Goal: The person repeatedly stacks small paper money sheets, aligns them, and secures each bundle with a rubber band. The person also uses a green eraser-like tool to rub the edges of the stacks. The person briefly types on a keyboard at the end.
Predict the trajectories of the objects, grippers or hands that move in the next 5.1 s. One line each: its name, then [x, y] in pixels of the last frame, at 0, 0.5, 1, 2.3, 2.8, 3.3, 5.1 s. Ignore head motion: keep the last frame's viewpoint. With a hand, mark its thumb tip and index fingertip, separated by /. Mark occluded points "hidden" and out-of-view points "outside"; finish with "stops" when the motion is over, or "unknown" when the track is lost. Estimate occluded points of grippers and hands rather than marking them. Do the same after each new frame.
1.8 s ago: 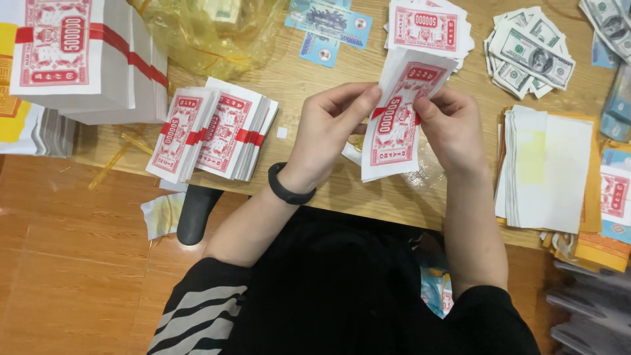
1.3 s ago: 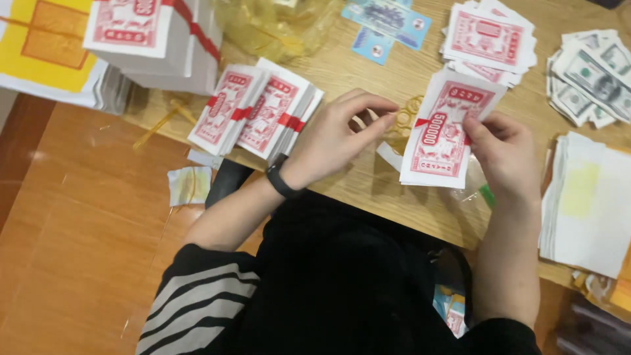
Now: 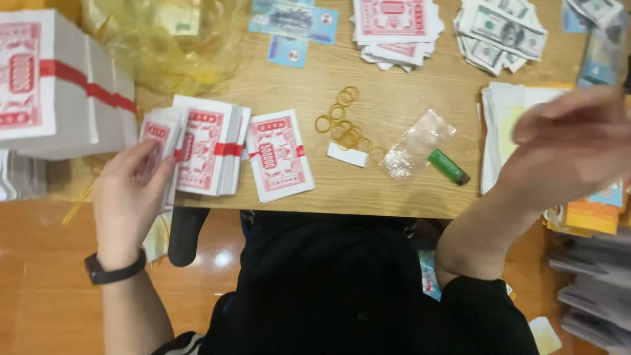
stack of red-and-white paper money: [160, 148] [224, 157] [425, 186] [423, 152] [423, 120] [414, 116] [418, 124]
left hand: [170, 160]/[157, 143] [193, 185]/[196, 174] [421, 197]/[423, 170] [428, 157]/[429, 140] [411, 147]/[420, 122] [399, 136]/[411, 125] [394, 137]/[387, 93]
right hand: outside/[590, 90] [481, 190]/[454, 132] [443, 153]/[452, 113] [445, 110]/[434, 70] [441, 132]/[463, 74] [425, 132]/[447, 91] unknown

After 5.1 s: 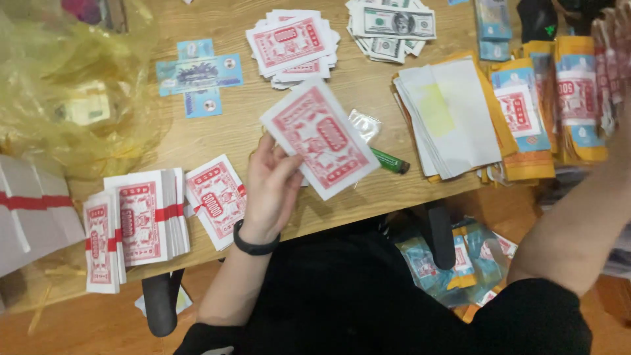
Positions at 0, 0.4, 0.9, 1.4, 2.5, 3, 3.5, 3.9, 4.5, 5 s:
stack of red-and-white paper money: [319, 138] [345, 137] [355, 127] [277, 158] [305, 168] [292, 157] [283, 157] [289, 162] [286, 158] [291, 160]
green lighter: [389, 161] [389, 161] [389, 161] [389, 161] [292, 188] [299, 147] [277, 166] [281, 166] [270, 169] [267, 173]
left hand: [301, 157]/[285, 119] [319, 161]/[318, 142] [277, 145]/[285, 141] [276, 149]/[307, 120] [276, 151]/[321, 127] [265, 141]/[308, 115] [268, 141]/[299, 128] [269, 140]/[304, 126] [266, 154]/[298, 147] [266, 152]/[292, 135]

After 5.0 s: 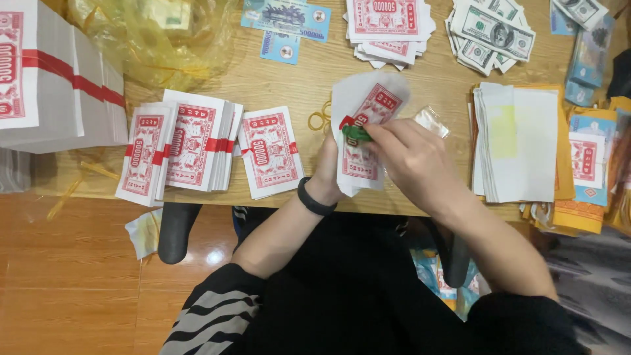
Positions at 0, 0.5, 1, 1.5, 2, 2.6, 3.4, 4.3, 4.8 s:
stack of red-and-white paper money: [367, 130] [371, 143] [356, 133] [360, 130] [370, 124] [369, 125] [371, 139] [382, 138] [378, 132]
green lighter: [357, 133] [360, 161] [371, 132] [361, 115] [362, 132] [368, 118] [389, 138] [378, 128] [379, 128]
left hand: [346, 114]/[377, 106] [335, 117]/[372, 118] [332, 105]/[372, 104] [336, 109]/[370, 107] [336, 113]/[370, 112] [343, 107]/[367, 105] [344, 90]/[377, 94] [371, 70]/[422, 78] [341, 98]/[399, 104]
right hand: [374, 137]/[370, 131] [380, 152]/[372, 152] [385, 143]/[375, 125] [365, 126]/[371, 111] [362, 146]/[365, 131] [367, 129]/[375, 118] [394, 147]/[391, 133] [380, 142]/[381, 128] [370, 134]/[383, 115]

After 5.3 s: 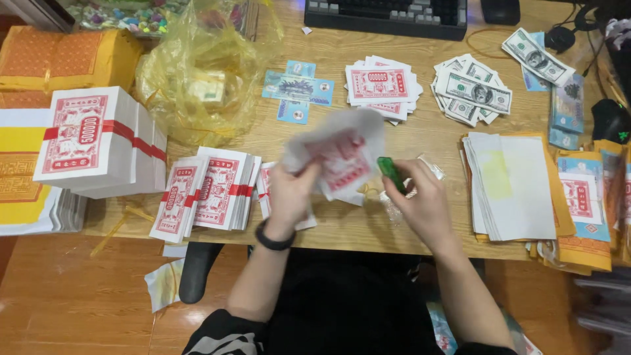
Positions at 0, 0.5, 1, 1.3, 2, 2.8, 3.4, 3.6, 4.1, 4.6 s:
thin red-banded paper money bundle: [268, 193] [268, 193] [302, 177] [324, 166] [320, 184] stops
stack of red-and-white paper money: [335, 156] [42, 169] [76, 163] [120, 147] [192, 126] [240, 130] [298, 138] [358, 163] [413, 189] [384, 188]
green lighter: [391, 175] [400, 184] [400, 184] [400, 184] hidden hidden hidden hidden hidden hidden
left hand: [322, 165]/[311, 145] [49, 197]/outside [80, 179]/[30, 162] [121, 161]/[72, 139] [188, 140]/[155, 121] [265, 147]/[252, 138] [326, 153]/[309, 138] [371, 177]/[361, 160] [398, 195]/[380, 159] [409, 182]/[408, 162]
right hand: [384, 183]/[392, 164] [340, 174]/[343, 162] [307, 167]/[313, 166] [334, 157]/[334, 153] [323, 170]/[325, 160] [331, 126]/[335, 122] [364, 151]/[382, 124] [403, 180]/[422, 149] [439, 206]/[454, 175] [426, 186]/[438, 173]

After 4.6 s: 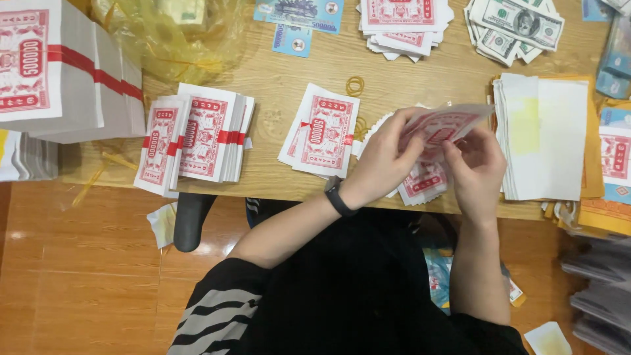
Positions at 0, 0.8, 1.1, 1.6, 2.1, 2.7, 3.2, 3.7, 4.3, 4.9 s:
thin red-banded paper money bundle: [323, 131] [324, 131] [326, 111] [316, 80] [310, 93] [303, 58] outside [408, 18] stops
stack of red-and-white paper money: [419, 176] [419, 176] [419, 176] [419, 176] [419, 176] [419, 176] [419, 176] [415, 145] [432, 126] [416, 126]
left hand: [423, 138]/[425, 112] [323, 122]/[306, 101] [305, 88]/[308, 85] [284, 82]/[288, 72] [289, 98]/[290, 69] [275, 79]/[260, 62] [292, 86]/[286, 70] [415, 199]/[421, 188] [406, 164]/[394, 145] [390, 142]/[384, 121]
right hand: [441, 141]/[458, 126] [397, 124]/[406, 107] [359, 96]/[357, 86] [333, 77]/[341, 56] [332, 89]/[323, 69] [349, 67]/[348, 65] [433, 20]/[433, 23] [433, 98]/[432, 94] [440, 119]/[440, 111] [445, 121]/[476, 70]

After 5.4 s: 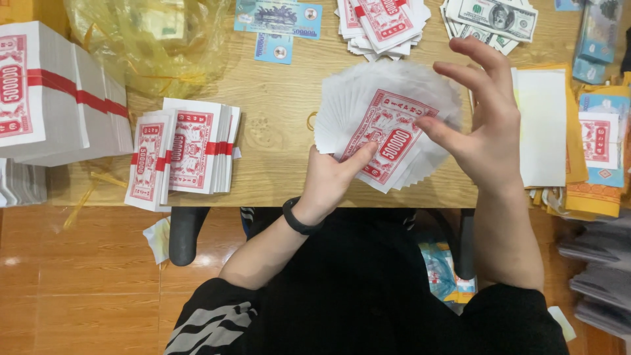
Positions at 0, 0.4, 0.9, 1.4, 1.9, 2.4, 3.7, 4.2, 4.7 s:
stack of red-and-white paper money: [390, 130] [386, 127] [371, 111] [360, 136] [381, 136] [381, 136] [381, 136] [381, 136] [374, 128]
small sheaf of red-and-white paper money: hidden hidden [374, 130] [403, 141] [394, 150] [308, 87] [269, 85] [323, 58] [378, 30]
left hand: [374, 143]/[370, 125] [372, 143]/[366, 126] [371, 142]/[360, 119] [365, 139]/[338, 110] [358, 116]/[358, 118] [282, 102]/[272, 78] [248, 91]/[240, 81] [285, 87]/[285, 75] [399, 179]/[399, 174]
right hand: [416, 114]/[438, 66] [423, 103]/[432, 80] [386, 154]/[389, 146] [418, 131]/[436, 114] [415, 136]/[426, 114] [333, 86]/[340, 78] [293, 102]/[288, 81] unknown

